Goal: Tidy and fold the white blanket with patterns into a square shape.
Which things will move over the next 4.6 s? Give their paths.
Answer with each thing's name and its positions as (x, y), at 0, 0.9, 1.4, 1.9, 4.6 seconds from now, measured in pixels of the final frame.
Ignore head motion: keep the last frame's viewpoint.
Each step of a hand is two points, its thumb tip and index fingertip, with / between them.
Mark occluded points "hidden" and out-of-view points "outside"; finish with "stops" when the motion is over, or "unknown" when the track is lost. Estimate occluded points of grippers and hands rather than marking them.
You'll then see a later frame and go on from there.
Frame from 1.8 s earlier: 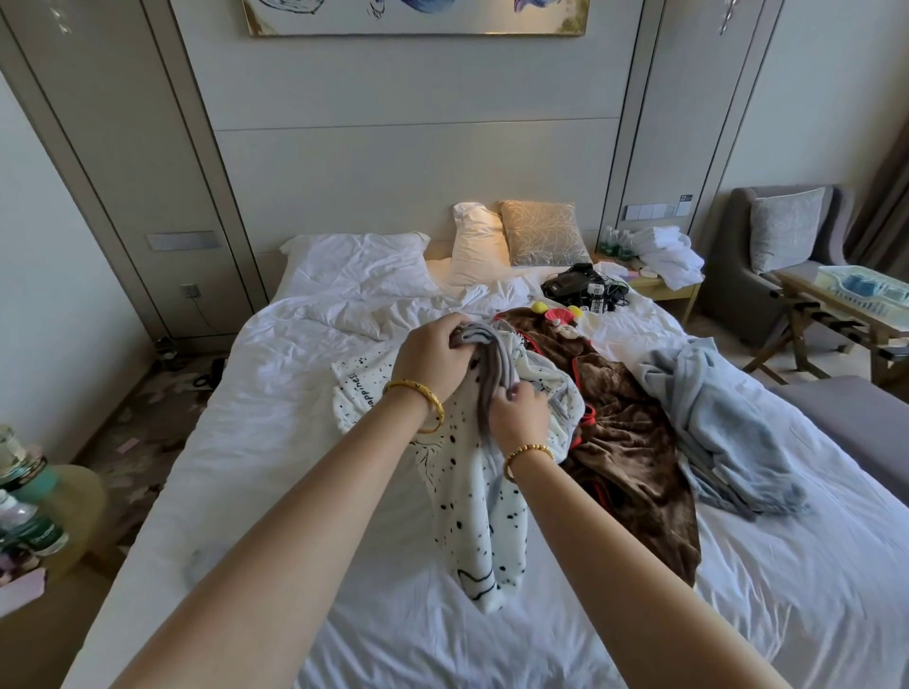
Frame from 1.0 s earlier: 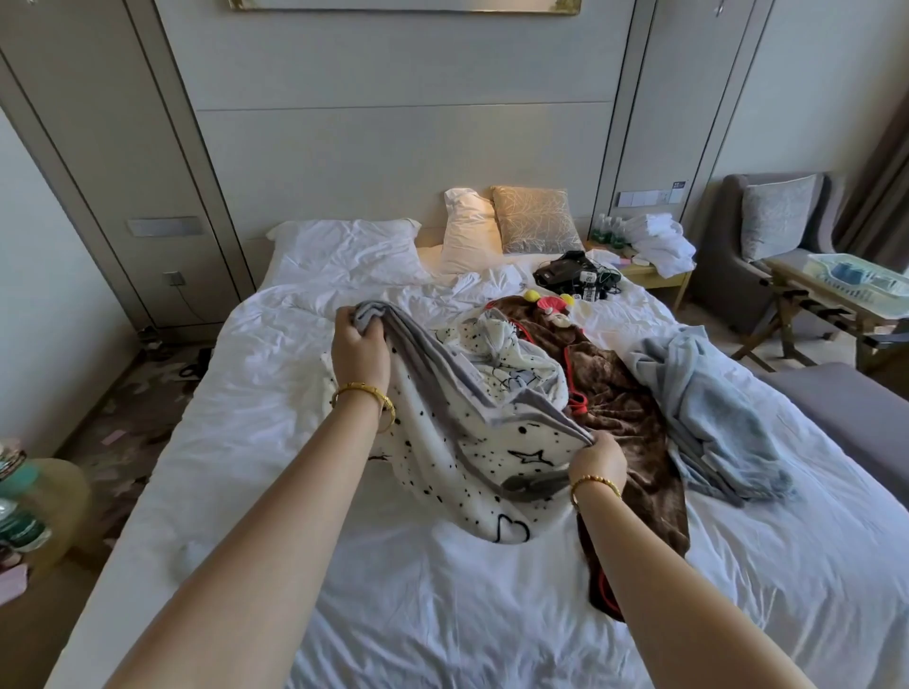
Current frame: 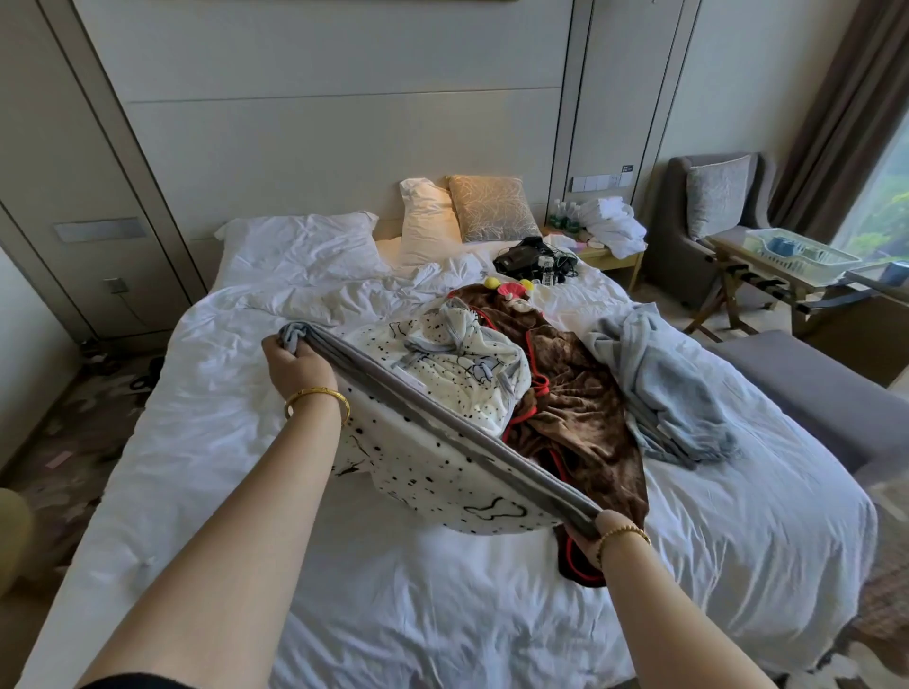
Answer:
white patterned blanket with gray trim: (433, 419) (438, 409) (344, 332) (361, 467) (321, 282)
left hand: (289, 343)/(286, 339) (311, 357)/(301, 355) (191, 351)/(173, 354) (256, 557)/(252, 559) (215, 261)/(227, 269)
right hand: (577, 513)/(580, 523) (606, 502)/(607, 508) (493, 245)/(492, 212) (518, 480)/(511, 475) (409, 213)/(404, 190)

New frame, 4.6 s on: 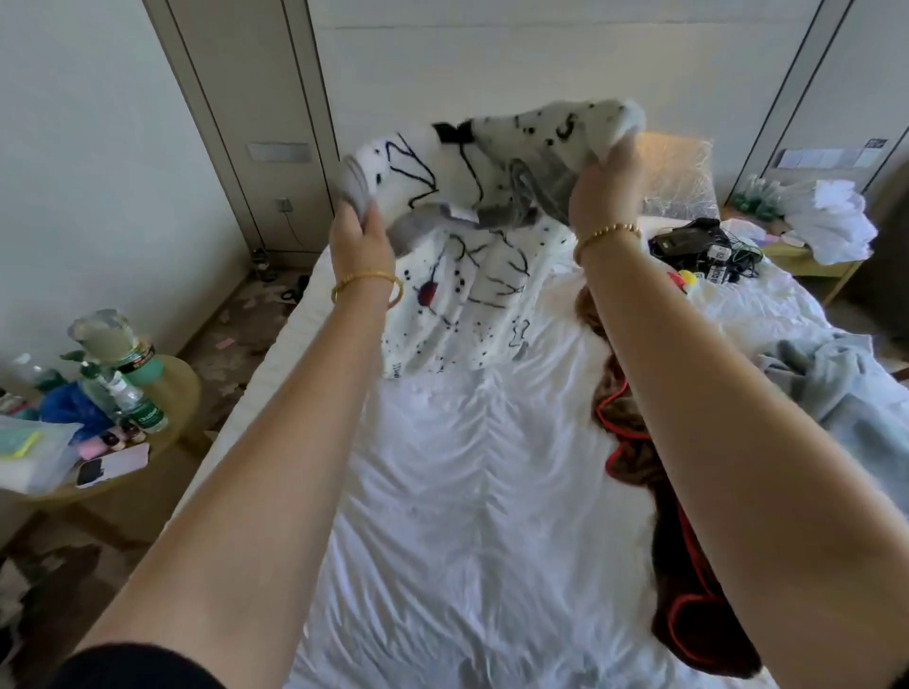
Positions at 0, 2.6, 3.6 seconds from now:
white patterned blanket with gray trim: (472, 249) (497, 465) (512, 549)
left hand: (368, 207)/(378, 217) (397, 547)/(393, 570) (400, 688)/outside
right hand: (600, 178)/(599, 147) (590, 588)/(599, 589) outside

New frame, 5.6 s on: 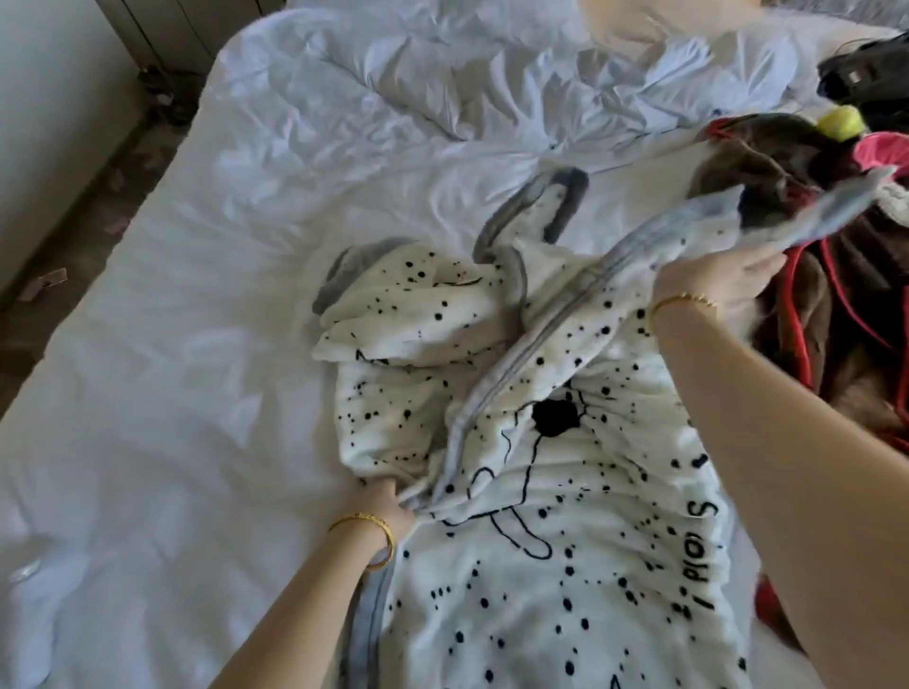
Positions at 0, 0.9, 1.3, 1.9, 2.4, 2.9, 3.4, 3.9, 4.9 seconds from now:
white patterned blanket with gray trim: (540, 476) (552, 464) (531, 461) (514, 447) (503, 452) (516, 415) (533, 373) (510, 413) (517, 425)
left hand: (414, 501)/(394, 487) (463, 467)/(452, 466) (340, 441)/(347, 441) (325, 362)/(340, 389) (460, 413)/(463, 401) (414, 319)/(350, 311) (435, 207)/(378, 177) (521, 273)/(472, 286) (561, 287)/(550, 316)
right hand: (668, 282)/(723, 249) (485, 415)/(507, 376) (382, 414)/(370, 346) (357, 410)/(350, 419) (513, 393)/(515, 372) (568, 304)/(655, 299) (611, 226)/(623, 207) (558, 391)/(547, 363) (565, 312)/(560, 295)

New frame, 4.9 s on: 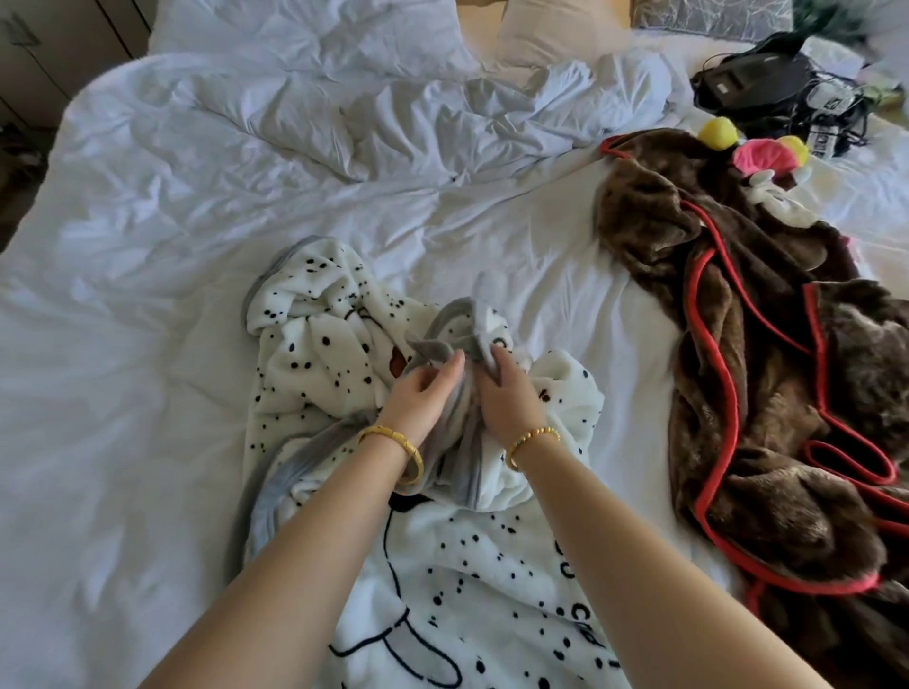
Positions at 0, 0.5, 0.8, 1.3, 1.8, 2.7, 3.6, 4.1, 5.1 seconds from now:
white patterned blanket with gray trim: (440, 511) (442, 509) (434, 519) (415, 488) (406, 459) (382, 498) (389, 502) (412, 508) (422, 508)
left hand: (464, 347)/(461, 377) (409, 282)/(427, 265) (446, 300)/(452, 299) (378, 348)/(414, 327) (271, 295)/(273, 298) (328, 301)/(339, 306) (327, 298)/(333, 338) (361, 460)/(354, 468) (287, 487)/(298, 465)
right hand: (478, 367)/(471, 347) (480, 318)/(482, 260) (453, 374)/(452, 317) (432, 320)/(424, 331) (400, 358)/(404, 343) (381, 318)/(375, 325) (329, 338)/(334, 291) (401, 379)/(352, 331) (431, 356)/(455, 370)

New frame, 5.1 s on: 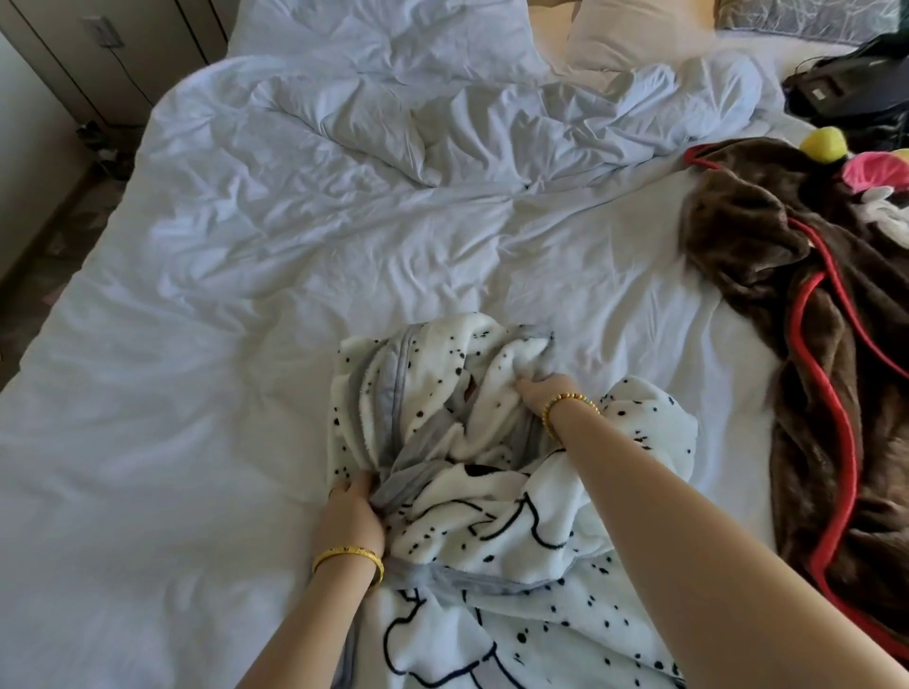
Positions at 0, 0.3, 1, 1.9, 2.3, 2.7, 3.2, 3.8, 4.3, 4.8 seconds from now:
white patterned blanket with gray trim: (497, 533) (536, 472) (552, 606) (554, 588) (555, 570) (643, 296) (553, 508) (529, 249) (520, 398) (531, 288)
left hand: (362, 499)/(370, 476) (356, 311)/(369, 301) (324, 590)/(335, 557) (396, 574)/(365, 531) (379, 494)/(368, 481) outside (391, 456)/(408, 482) outside (367, 172)/(370, 195) outside
right hand: (511, 374)/(530, 388) (630, 194)/(617, 187) (708, 570)/(734, 549) (731, 506)/(739, 505) (697, 509)/(700, 507) outside (697, 491)/(692, 513) outside (631, 151)/(607, 154) outside/(868, 27)

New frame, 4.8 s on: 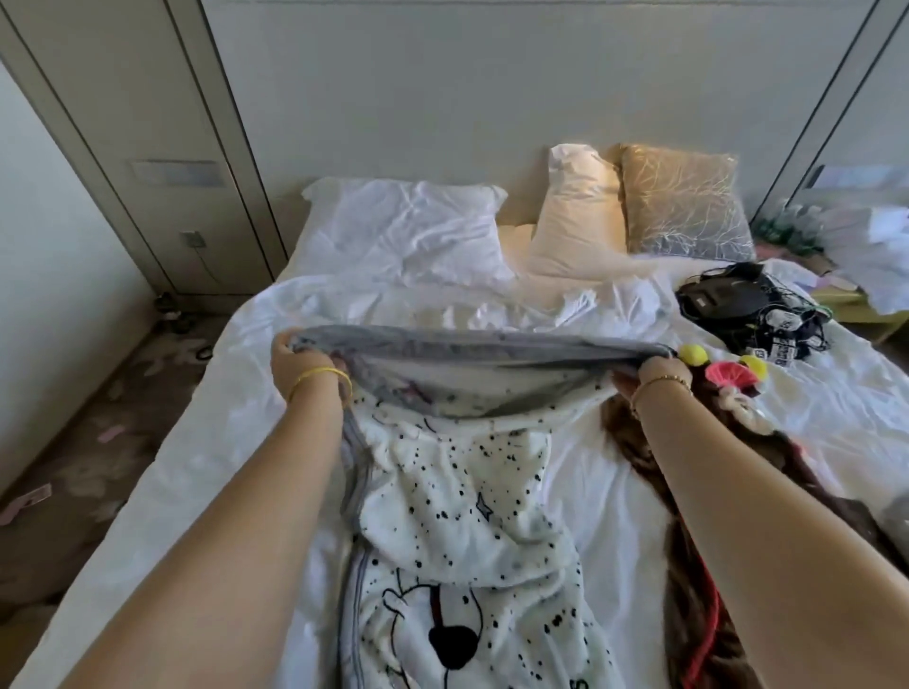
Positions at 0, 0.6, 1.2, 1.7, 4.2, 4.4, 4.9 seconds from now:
white patterned blanket with gray trim: (469, 504) (478, 562) (495, 600) (494, 636) (480, 541) (481, 521) (476, 586)
left hand: (290, 346)/(307, 343) (314, 424)/(322, 409) (359, 426)/(374, 405) (431, 415)/(451, 395) (262, 367)/(256, 339) (298, 411)/(296, 411) (380, 565)/(391, 590)
right hand: (639, 346)/(637, 357) (665, 468)/(658, 469) (670, 556)/(682, 553) (512, 543)/(478, 529) (626, 334)/(633, 316) (599, 355)/(607, 333) (564, 553)/(574, 569)

